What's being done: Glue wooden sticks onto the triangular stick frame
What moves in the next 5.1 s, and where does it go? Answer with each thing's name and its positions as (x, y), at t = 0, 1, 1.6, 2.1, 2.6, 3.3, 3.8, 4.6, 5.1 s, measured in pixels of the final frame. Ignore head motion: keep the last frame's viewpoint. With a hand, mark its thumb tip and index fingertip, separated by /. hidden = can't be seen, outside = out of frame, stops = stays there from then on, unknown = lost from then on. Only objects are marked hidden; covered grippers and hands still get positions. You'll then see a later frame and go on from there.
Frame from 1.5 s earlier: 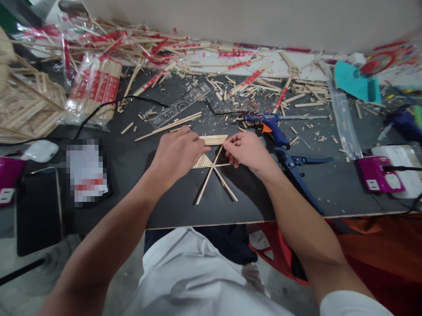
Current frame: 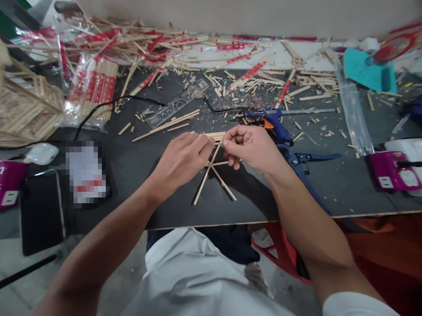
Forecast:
blue cutting pliers: (298, 165) (298, 165) (270, 166) (223, 150) (223, 149) (224, 149) (224, 149) stops
left hand: (208, 145)/(206, 149) (195, 143)/(209, 136) (201, 143)/(207, 138) (197, 141)/(202, 139) stops
right hand: (218, 147)/(225, 144) (302, 188)/(312, 156) (263, 183)/(265, 185) (219, 166)/(223, 168) (218, 166)/(223, 168) (220, 167)/(222, 168) (220, 168)/(223, 170) (219, 164)/(226, 172) (219, 164)/(226, 172)

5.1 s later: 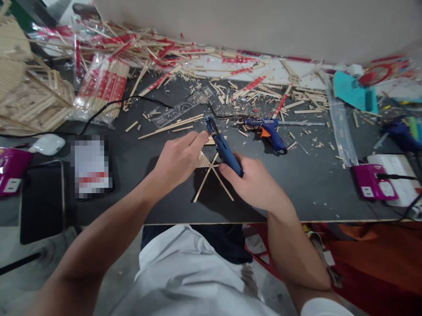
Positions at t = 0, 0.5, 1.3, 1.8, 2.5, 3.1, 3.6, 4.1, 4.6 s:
blue cutting pliers: (224, 149) (223, 150) (221, 148) (226, 143) (269, 166) (287, 166) stops
left hand: (201, 142)/(206, 140) (201, 143)/(206, 140) (193, 144)/(205, 140) (192, 142)/(204, 139) (201, 140)/(199, 141) (213, 148)/(208, 147) (212, 147)/(205, 144) (207, 154)/(199, 141) (207, 155)/(200, 144)
right hand: (220, 164)/(226, 173) (221, 164)/(226, 174) (220, 163)/(225, 175) (220, 157)/(226, 172) (262, 174)/(279, 166) (247, 163)/(244, 156) (222, 146)/(216, 149) stops

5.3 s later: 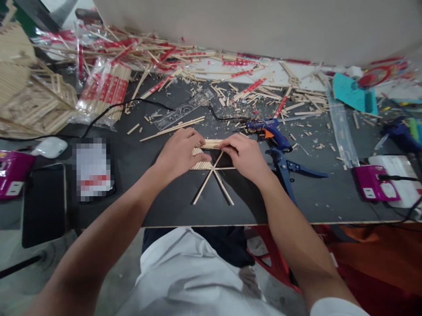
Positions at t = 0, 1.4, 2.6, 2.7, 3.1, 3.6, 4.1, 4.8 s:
left hand: (208, 158)/(203, 147) (209, 156)/(201, 152) (210, 155)/(201, 154) (209, 155)/(200, 154) (208, 154)/(200, 152) (208, 154)/(201, 144) (209, 152)/(203, 143) (215, 149)/(210, 148)
right hand: (224, 148)/(218, 150) (223, 147)/(217, 149) (229, 147)/(222, 146) (230, 147)/(223, 145) (228, 149)/(224, 139) (222, 147)/(223, 139) (223, 145)/(225, 139) (256, 137)/(271, 132)

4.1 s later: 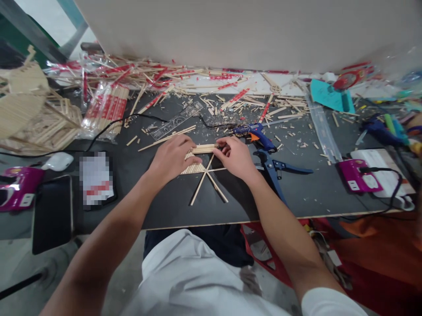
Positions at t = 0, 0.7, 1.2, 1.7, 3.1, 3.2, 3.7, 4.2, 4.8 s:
blue hot glue gun: (255, 133) (255, 131) (256, 131) (258, 130) (258, 130) (258, 130) (254, 131) (235, 132) (222, 145)
short wooden stick: (204, 151) (209, 150) (209, 150) (204, 151) (211, 154) (210, 154) (208, 151) (192, 132) (195, 136)
left hand: (201, 157)/(195, 150) (207, 154)/(203, 154) (207, 154)/(203, 151) (192, 159)/(184, 150) (208, 157)/(204, 157) (208, 157)/(205, 158) (203, 149)/(202, 152) (187, 138)/(188, 139) (189, 142)/(191, 142)
right hand: (214, 150)/(215, 144) (244, 141)/(258, 136) (248, 140)/(259, 134) (231, 143)/(226, 139) (238, 138)/(235, 134) (248, 134)/(249, 129) (250, 138)/(260, 132) (234, 144)/(241, 142) (227, 155)/(228, 152)

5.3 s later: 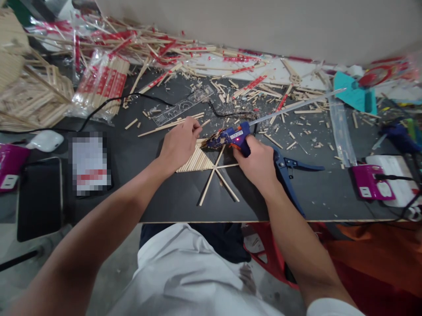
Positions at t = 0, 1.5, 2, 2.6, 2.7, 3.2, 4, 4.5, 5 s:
blue hot glue gun: (235, 136) (265, 138) (264, 138) (272, 136) (272, 132) (268, 120) stops
short wooden stick: (204, 125) (204, 125) (205, 124) (205, 126) (207, 126) (214, 135) (236, 123) (256, 130) (213, 139)
left hand: (197, 130)/(197, 131) (197, 131)/(198, 132) (197, 131)/(198, 132) (198, 131)/(198, 132) (200, 130)/(200, 132) (206, 138)/(206, 140) (199, 174)/(202, 133) (196, 171)/(202, 131) (198, 168)/(202, 131)
right hand: (236, 149)/(236, 145) (260, 149)/(264, 147) (260, 150)/(263, 146) (262, 147)/(270, 145) (262, 145)/(273, 140) (224, 135)/(215, 136) (247, 126)/(243, 129) (259, 131)/(261, 138) (226, 138)/(223, 139)

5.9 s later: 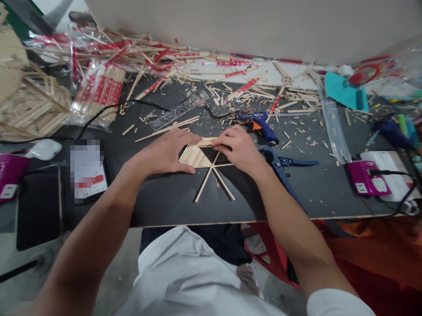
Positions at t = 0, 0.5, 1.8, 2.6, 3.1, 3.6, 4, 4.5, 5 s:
left hand: (197, 172)/(202, 141) (196, 170)/(202, 148) (198, 171)/(200, 144) (197, 173)/(198, 143) (198, 172)/(200, 148) (198, 171)/(200, 140) (199, 164)/(199, 139) (167, 129)/(167, 133) (180, 134)/(179, 140)
right hand: (213, 146)/(211, 148) (228, 137)/(223, 138) (225, 140)/(220, 142) (213, 146)/(213, 149) (213, 146)/(212, 147) (224, 139)/(220, 140) (226, 138)/(226, 139) (231, 132)/(228, 134) (228, 134)/(226, 136)

